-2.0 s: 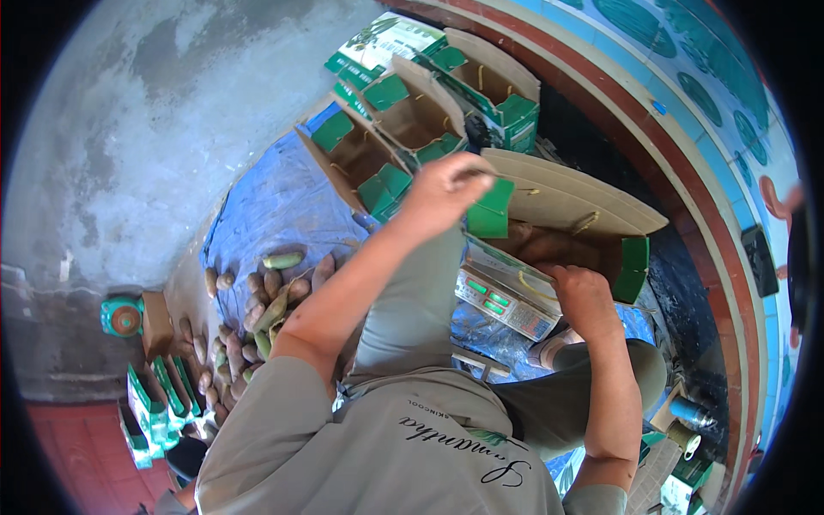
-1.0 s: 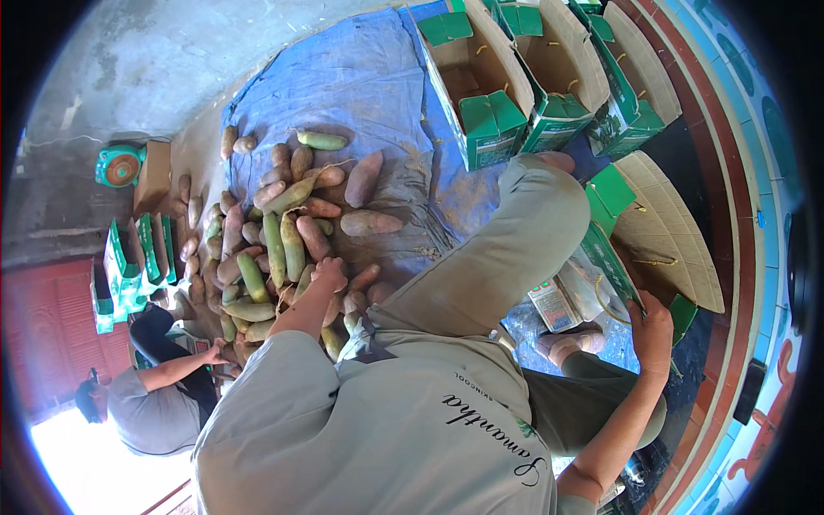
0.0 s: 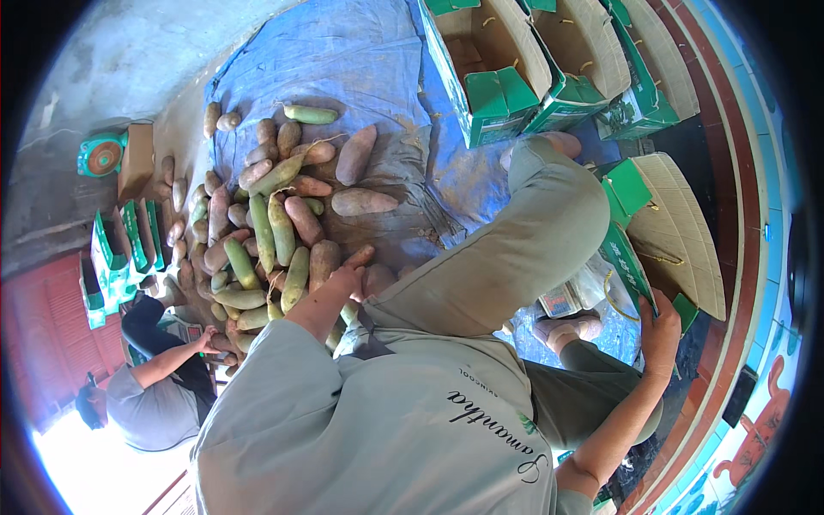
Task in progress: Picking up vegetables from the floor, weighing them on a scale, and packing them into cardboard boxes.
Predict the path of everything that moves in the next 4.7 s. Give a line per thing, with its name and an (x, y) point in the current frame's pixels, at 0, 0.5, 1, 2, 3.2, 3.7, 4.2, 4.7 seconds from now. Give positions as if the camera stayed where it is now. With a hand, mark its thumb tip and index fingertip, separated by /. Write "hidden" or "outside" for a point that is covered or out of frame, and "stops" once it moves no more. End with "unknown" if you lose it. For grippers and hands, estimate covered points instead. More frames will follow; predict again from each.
short brown radish: hidden hidden hidden (346, 271) (647, 232) hidden hidden hidden
left hand: (363, 299)/(359, 272) (352, 300)/(348, 279) (349, 303)/(351, 290) (350, 278)/(347, 249) (641, 250)/(642, 194) (653, 246)/(664, 220) (396, 157)/(391, 146) (371, 283)/(375, 257)
right hand: (647, 301)/(650, 290) (646, 299)/(650, 290) (646, 300)/(650, 291) (640, 302)/(644, 291) (623, 307)/(619, 299) (625, 309)/(622, 304) (630, 309)/(630, 296) (638, 306)/(640, 293)

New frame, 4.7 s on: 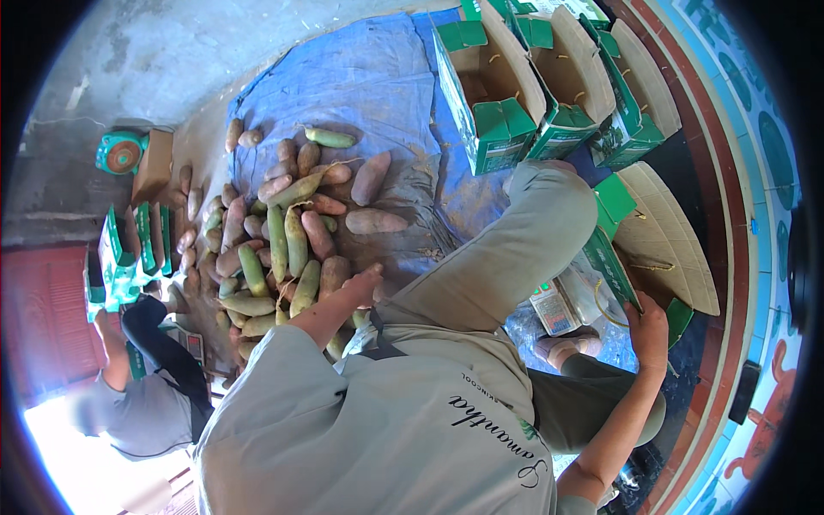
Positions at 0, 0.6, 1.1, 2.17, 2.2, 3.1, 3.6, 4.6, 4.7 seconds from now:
long green radish: (305, 287) (305, 287) (305, 287) (305, 287) (305, 287) (336, 224) (585, 134) (608, 285) (608, 285)
left hand: (378, 301)/(383, 277) (385, 309)/(392, 287) (393, 312)/(376, 282) (342, 312)/(333, 284) (341, 313)/(332, 284) (334, 239)/(323, 244) (531, 152)/(521, 125) (457, 103)/(459, 92) (407, 128)/(405, 119)
right hand: (633, 306)/(635, 295) (637, 303)/(640, 292) (642, 301)/(644, 292) (644, 298)/(649, 289) (644, 298)/(649, 288) (627, 305)/(629, 295) (614, 308)/(612, 303) stops

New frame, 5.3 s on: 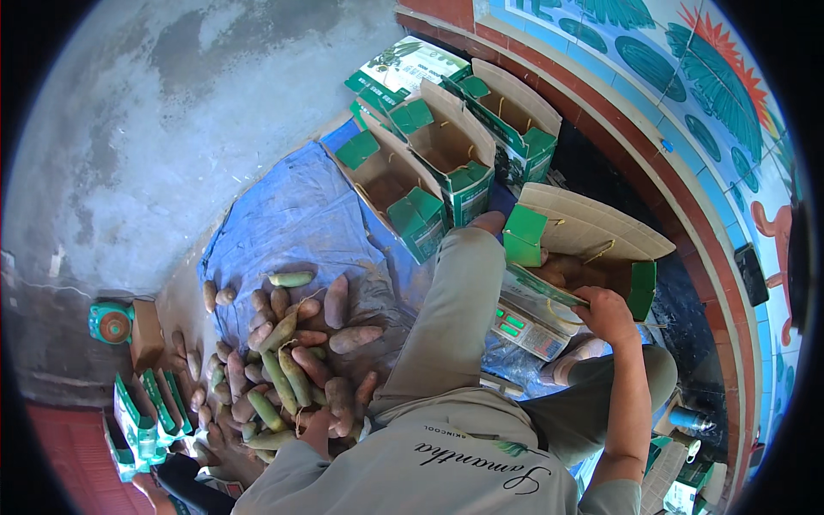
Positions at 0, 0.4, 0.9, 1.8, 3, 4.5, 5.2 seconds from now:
large brown radish: (340, 402) (340, 402) (344, 394) (365, 359) (590, 250) (582, 270) (582, 270)
left hand: (340, 422)/(332, 409) (360, 421)/(353, 411) (363, 407)/(357, 402) (360, 364)/(359, 364) (570, 262)/(560, 228) (347, 331)/(341, 321) (359, 418)/(351, 406)
right hand: (578, 310)/(580, 298) (580, 311)/(582, 298) (579, 312)/(581, 298) (576, 313)/(579, 301) (571, 311)/(569, 308) (581, 299)/(581, 289) (614, 280)/(612, 273)

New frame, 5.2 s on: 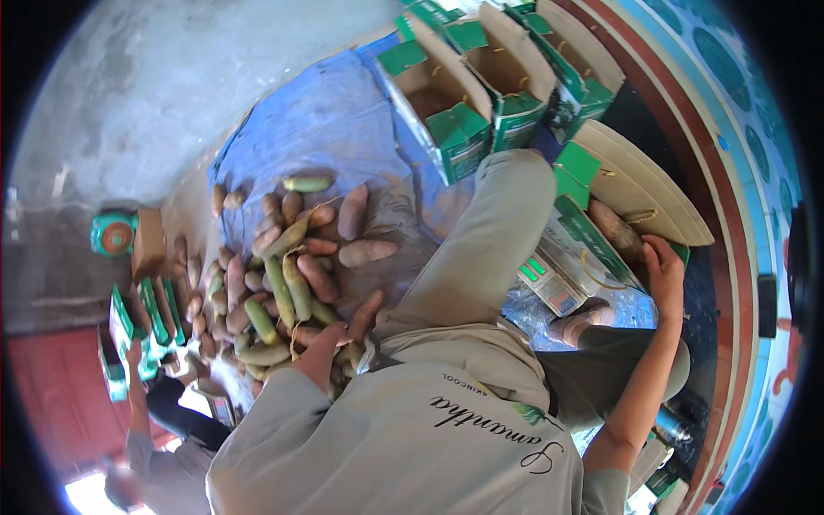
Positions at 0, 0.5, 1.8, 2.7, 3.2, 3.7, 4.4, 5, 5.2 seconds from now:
green radish with thin root: hidden hidden (326, 371) (340, 195) (559, 93) (599, 193) (587, 183) (580, 197) (588, 204)
left hand: (354, 340)/(347, 326) (354, 341)/(346, 332) (324, 349)/(313, 338) (311, 174)/(309, 193) (508, 39)/(488, 68) (615, 168)/(602, 157) (604, 162)/(595, 151) (599, 182)/(587, 170) (609, 197)/(601, 184)
right hand: (651, 247)/(649, 239) (652, 241)/(651, 233) (661, 242)/(660, 232) (658, 255)/(660, 244) (668, 258)/(672, 249) (673, 268)/(677, 263) (685, 268)/(686, 264) (677, 263)/(680, 253) (674, 262)/(674, 256)

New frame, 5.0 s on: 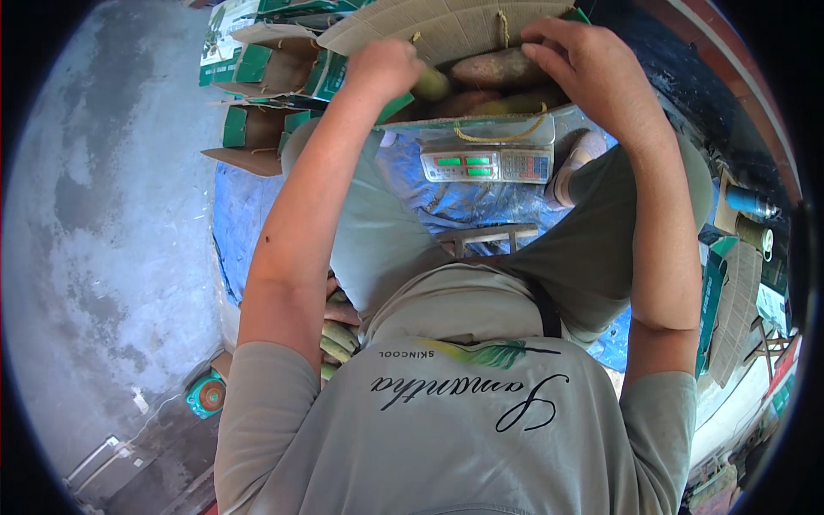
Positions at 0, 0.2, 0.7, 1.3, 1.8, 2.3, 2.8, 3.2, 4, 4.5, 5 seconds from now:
green and white cardboard box: (724, 306) (724, 306) (724, 306) (724, 306) (724, 306) (724, 306) (724, 306) (724, 306) (724, 306) (724, 306) (710, 322)
left hand: (418, 60)/(403, 60) (429, 64)/(418, 59) (267, 164)/(264, 163) (366, 303)/(366, 301) (380, 317)/(379, 314) (382, 306)/(380, 302) (371, 302)/(367, 300) (378, 308)/(373, 297) (333, 261)/(329, 255) (321, 246)/(318, 239) (327, 240)/(322, 236)
right hand: (536, 50)/(534, 35) (537, 51)/(539, 43) (535, 51)/(537, 42) (538, 53)/(539, 42) (534, 47)/(538, 40) (533, 46)/(536, 39) (533, 44)/(534, 37) (533, 43)/(535, 35) (657, 18)/(653, 7) (683, 199)/(684, 197) (664, 226)/(662, 227)

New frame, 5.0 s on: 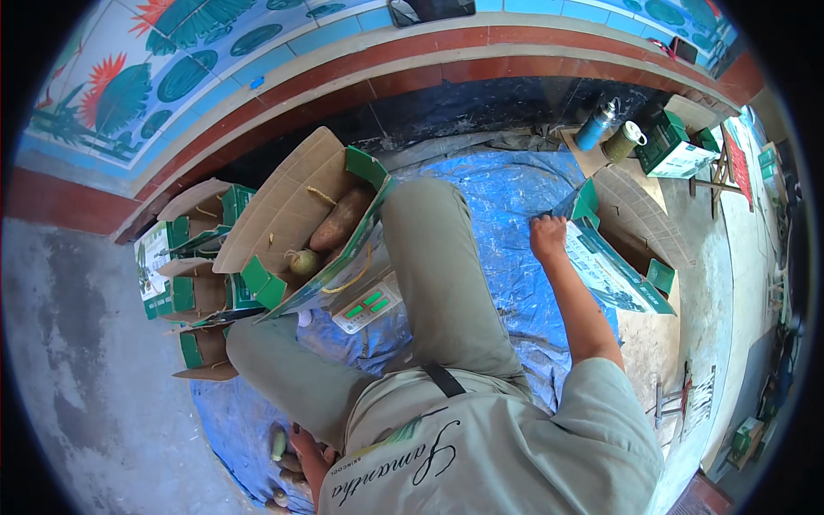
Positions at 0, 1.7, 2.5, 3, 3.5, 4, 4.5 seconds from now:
green and white cardboard box: (618, 247) (597, 169) (525, 146) (538, 146) stops
left hand: (303, 420)/(299, 419) (315, 415)/(297, 407) (281, 403)/(280, 397) (269, 403)/(267, 395) (260, 400)/(257, 392) (247, 414)/(244, 406) (228, 333)/(216, 315)
right hand: (538, 227)/(539, 229) (653, 149)/(652, 144) (506, 139)/(500, 127) (327, 120)/(308, 101) (176, 373)/(164, 361) (219, 439)/(188, 425) (239, 207)/(224, 198)

